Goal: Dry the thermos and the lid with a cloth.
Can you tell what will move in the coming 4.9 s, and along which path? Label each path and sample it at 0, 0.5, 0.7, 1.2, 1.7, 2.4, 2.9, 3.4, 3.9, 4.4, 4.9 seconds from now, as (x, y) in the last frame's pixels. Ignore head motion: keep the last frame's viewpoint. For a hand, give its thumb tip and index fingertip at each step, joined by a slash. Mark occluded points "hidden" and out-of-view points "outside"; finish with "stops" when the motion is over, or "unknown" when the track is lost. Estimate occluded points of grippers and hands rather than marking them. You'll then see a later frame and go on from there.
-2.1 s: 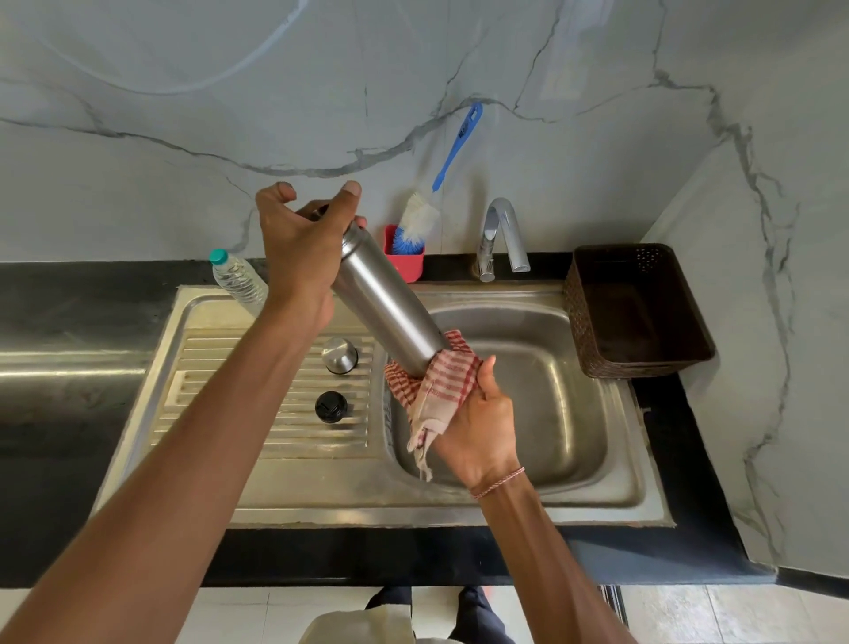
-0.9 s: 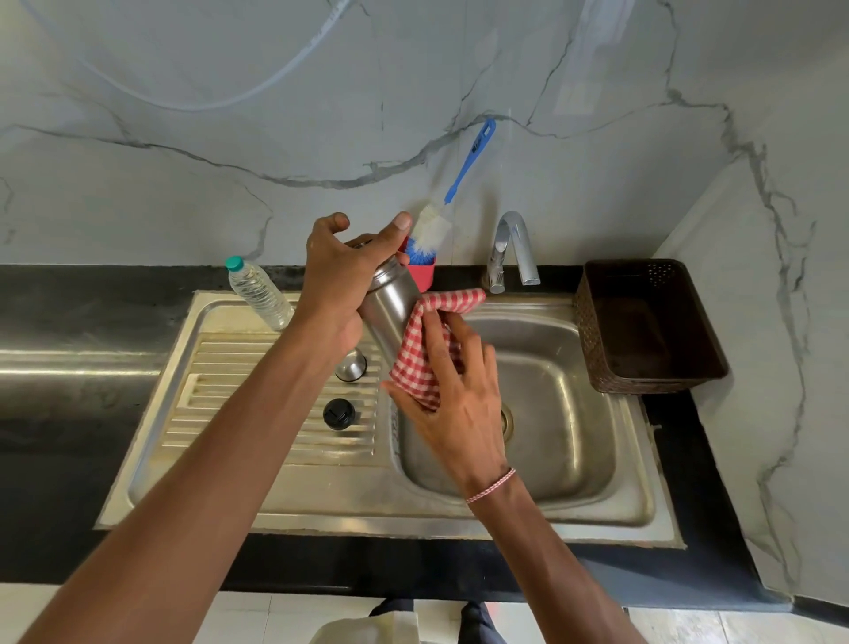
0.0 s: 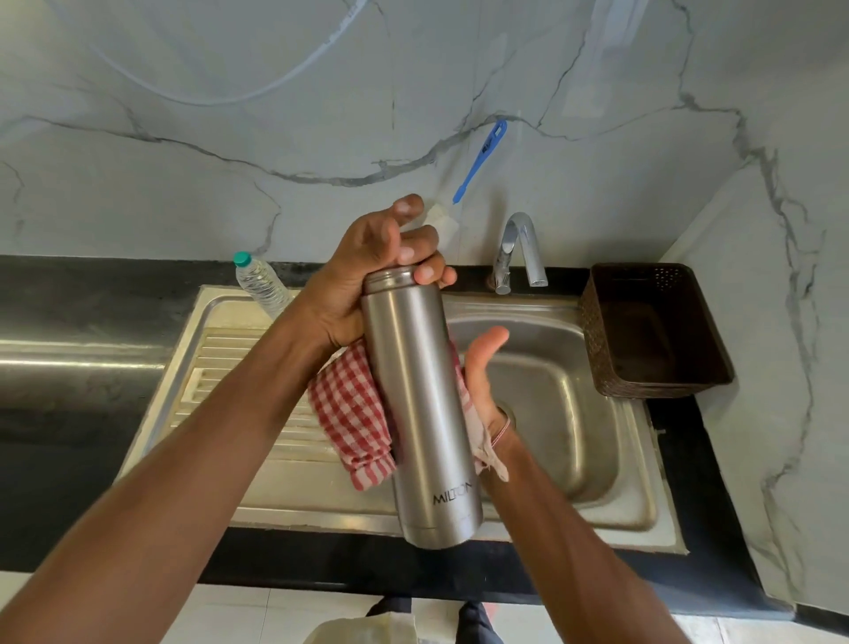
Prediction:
steel thermos bottle: (421, 405) (379, 373) (393, 325) (398, 354) (387, 331) (382, 309) (375, 342) (404, 382) (384, 398) (381, 337) (399, 386)
red checkered cloth: (361, 412) (444, 399) (420, 364) (438, 383) (433, 371) (402, 373) (393, 383) (398, 390) (403, 391) (407, 392) (382, 370)
left hand: (426, 237)/(421, 228) (423, 260)/(381, 222) (421, 232)/(366, 201) (396, 239)/(364, 227) (390, 240)/(333, 222) (378, 224)/(335, 221) (378, 252)/(336, 248) (398, 269)/(362, 265) (383, 254)/(352, 229) (368, 249)/(317, 227) (401, 273)/(373, 234)
right hand: (480, 357)/(408, 387) (440, 356)/(410, 345) (398, 362)/(424, 303) (406, 315)/(402, 316) (435, 325)/(408, 331) (424, 280)/(410, 255) (363, 420)/(379, 339) (350, 388)/(381, 337) unknown

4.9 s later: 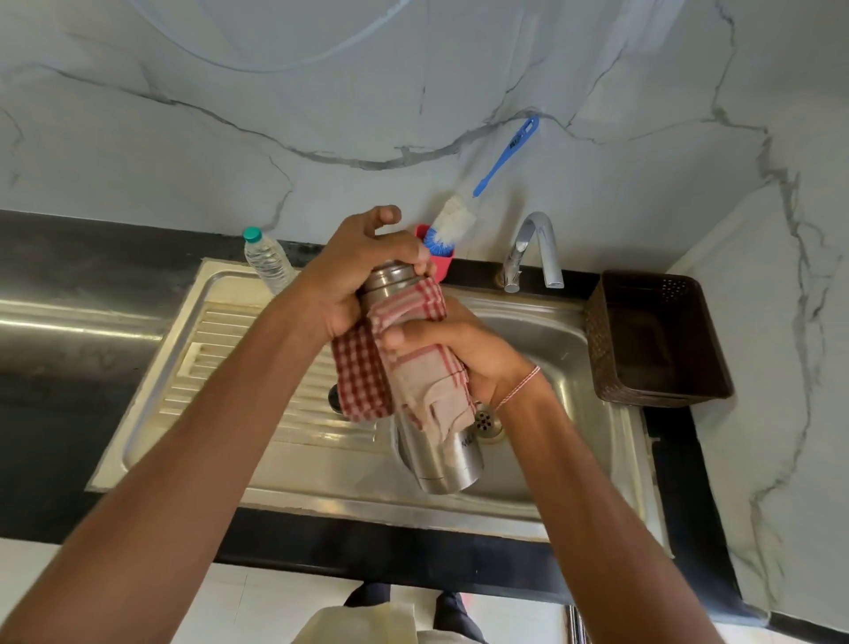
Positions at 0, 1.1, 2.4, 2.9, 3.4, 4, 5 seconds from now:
steel thermos bottle: (419, 378) (353, 310) (326, 279) (301, 325) (301, 335) (292, 328) (292, 328)
red checkered cloth: (406, 361) (388, 414) (419, 369) (398, 370) (401, 381) (394, 371) (414, 402)
left hand: (431, 264)/(404, 222) (333, 225)/(278, 196) (326, 236)/(322, 224) (299, 285)/(296, 271) (308, 293)/(294, 283) (363, 308)/(358, 297) (372, 351)/(384, 351)
right hand: (383, 348)/(369, 317) (374, 400)/(391, 387) (406, 359)/(422, 347) (387, 362)/(403, 348) (388, 371)/(405, 357) (385, 366)/(395, 342) (468, 400)/(459, 395)

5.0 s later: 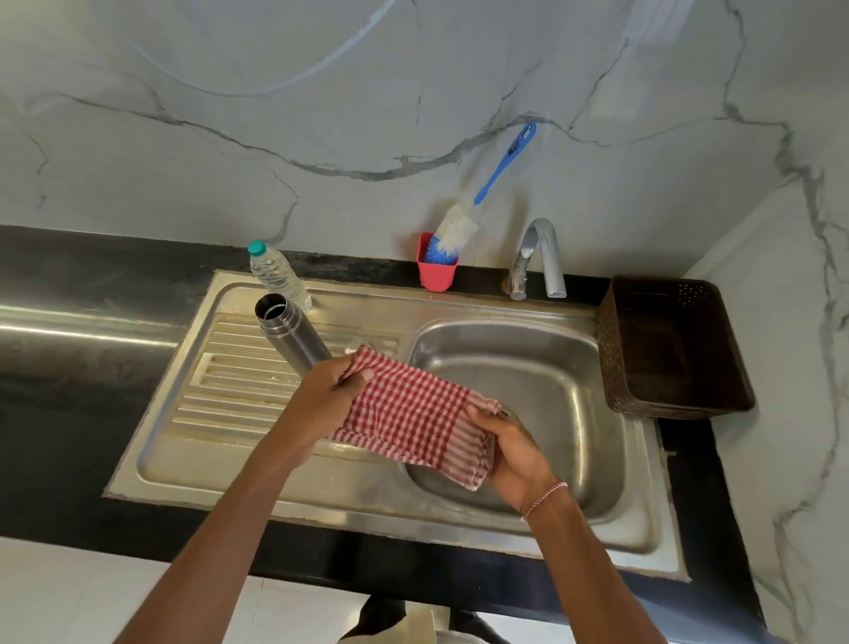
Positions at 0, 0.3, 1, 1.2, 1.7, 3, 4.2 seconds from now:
red checkered cloth: (411, 416) (428, 418) (428, 438) (432, 436) (451, 427) (459, 392) (454, 416)
black thermos stopper: (347, 407) (347, 407) (347, 407) (348, 406) (404, 395) (420, 374) (436, 376)
left hand: (367, 365)/(380, 364) (359, 370)/(377, 369) (336, 396)/(337, 388) (357, 435)/(339, 387) (416, 411)/(406, 381) (411, 369)/(414, 357) (451, 395)/(447, 352)
right hand: (467, 413)/(459, 408) (514, 383)/(454, 396) (463, 406)/(421, 414) (475, 407)/(435, 411) (499, 402)/(446, 398) (479, 357)/(465, 351) (474, 347)/(446, 367)

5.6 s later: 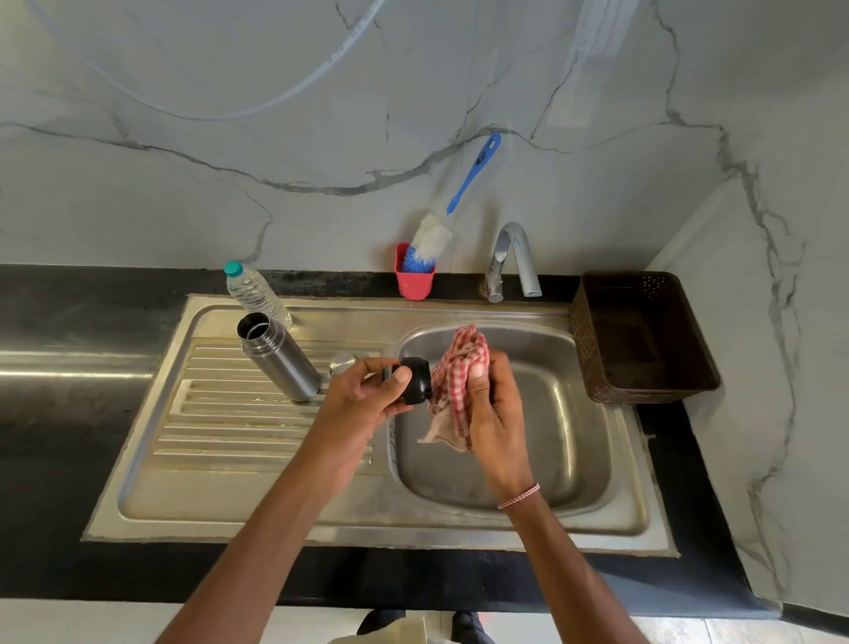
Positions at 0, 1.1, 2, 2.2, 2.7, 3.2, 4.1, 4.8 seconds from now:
red checkered cloth: (455, 381) (425, 366) (442, 380) (439, 386) (451, 411) (423, 382) (434, 433) (407, 439)
black thermos stopper: (410, 380) (402, 382) (416, 378) (410, 379) (415, 395) (402, 393) (372, 398) (288, 425)
left hand: (405, 375)/(402, 368) (413, 386)/(419, 364) (412, 382)/(423, 358) (402, 384)/(411, 360) (400, 403)/(413, 377) (414, 404)/(422, 381) (361, 411)/(364, 398) (330, 445)/(302, 416)
right hand: (477, 360)/(459, 365) (414, 388)/(424, 357) (444, 365)/(441, 357) (432, 367)/(436, 355) (451, 382)/(446, 375) (419, 395)/(425, 375) (454, 386)/(423, 408) (420, 397)/(392, 416)

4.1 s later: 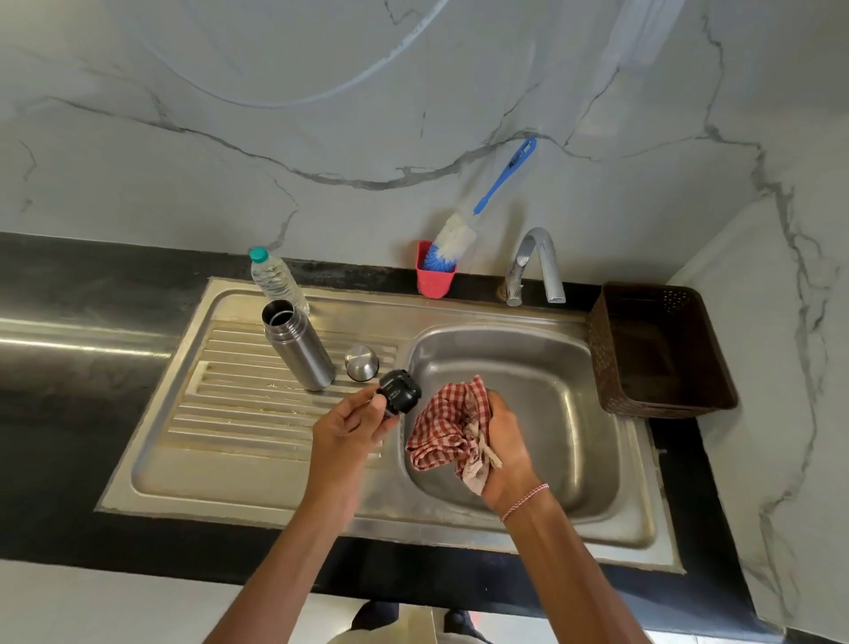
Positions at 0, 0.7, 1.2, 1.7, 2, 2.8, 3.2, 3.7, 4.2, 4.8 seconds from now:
red checkered cloth: (451, 432) (422, 435) (417, 435) (425, 436) (446, 444) (498, 431) (501, 377) (505, 437) (466, 381) (486, 426)
black thermos stopper: (399, 392) (315, 415) (339, 408) hidden hidden (354, 409) stops
steel thermos cup lid: (361, 363) (361, 363) (361, 363) (361, 363) (383, 366) (472, 378) (479, 397) (524, 409) (511, 401) (497, 392)
left hand: (381, 404)/(383, 392) (344, 436)/(318, 405) (358, 435)/(341, 399) (384, 373)/(380, 341) (366, 371)/(372, 343) (461, 371)/(468, 382) (481, 383)/(497, 398) (499, 410)/(510, 399) (449, 394)/(469, 391) (472, 399)/(483, 384)
right hand: (473, 386)/(441, 406) (437, 394)/(408, 412) (441, 396)/(415, 410) (452, 400)/(429, 411) (478, 413)/(455, 417) (535, 400)/(507, 402) (504, 402)/(500, 376) (526, 362)/(499, 386) (459, 428)/(466, 388) (490, 353)/(471, 381)

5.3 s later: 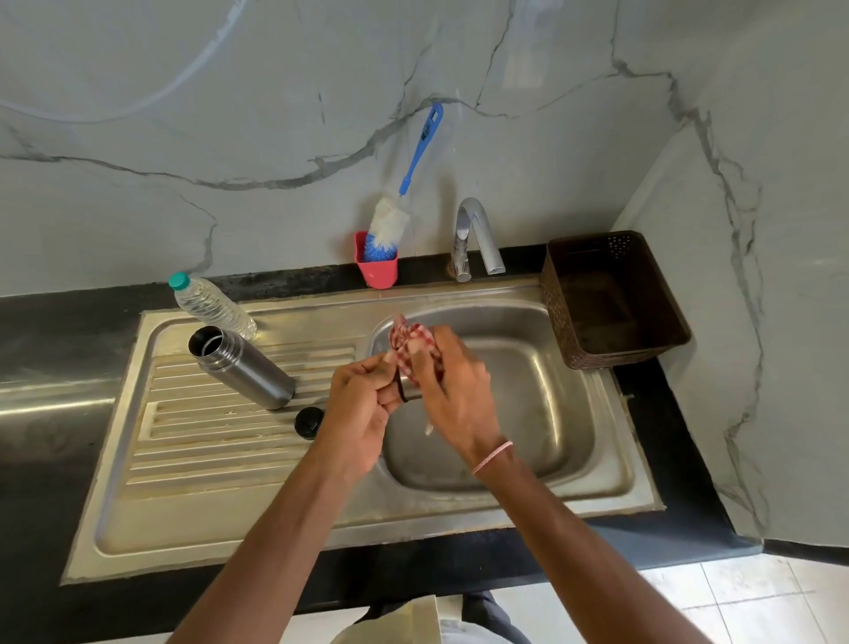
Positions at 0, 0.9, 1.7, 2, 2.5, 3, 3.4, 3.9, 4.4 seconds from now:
red checkered cloth: (415, 348) (448, 381) (432, 346) (420, 364) (413, 351) (405, 385) (434, 409) (422, 412) (399, 411)
steel thermos cup lid: (409, 384) (424, 379) (416, 359) (414, 370) (412, 387) (392, 393) (405, 377) (402, 371) (342, 371)
left hand: (396, 361)/(418, 362) (406, 381)/(420, 371) (402, 352)/(426, 351) (406, 387)/(433, 373) (401, 368)/(425, 370) (387, 389)/(404, 386) (380, 374)/(403, 373) (381, 373)/(401, 370) (320, 375)/(337, 382)
right hand: (419, 342)/(420, 342) (445, 322)/(422, 340) (435, 373)/(430, 338) (420, 351)/(412, 346) (420, 337)/(417, 350) (396, 402)/(404, 366) (420, 323)/(399, 360) (441, 344)/(410, 374) (413, 359)/(400, 386)

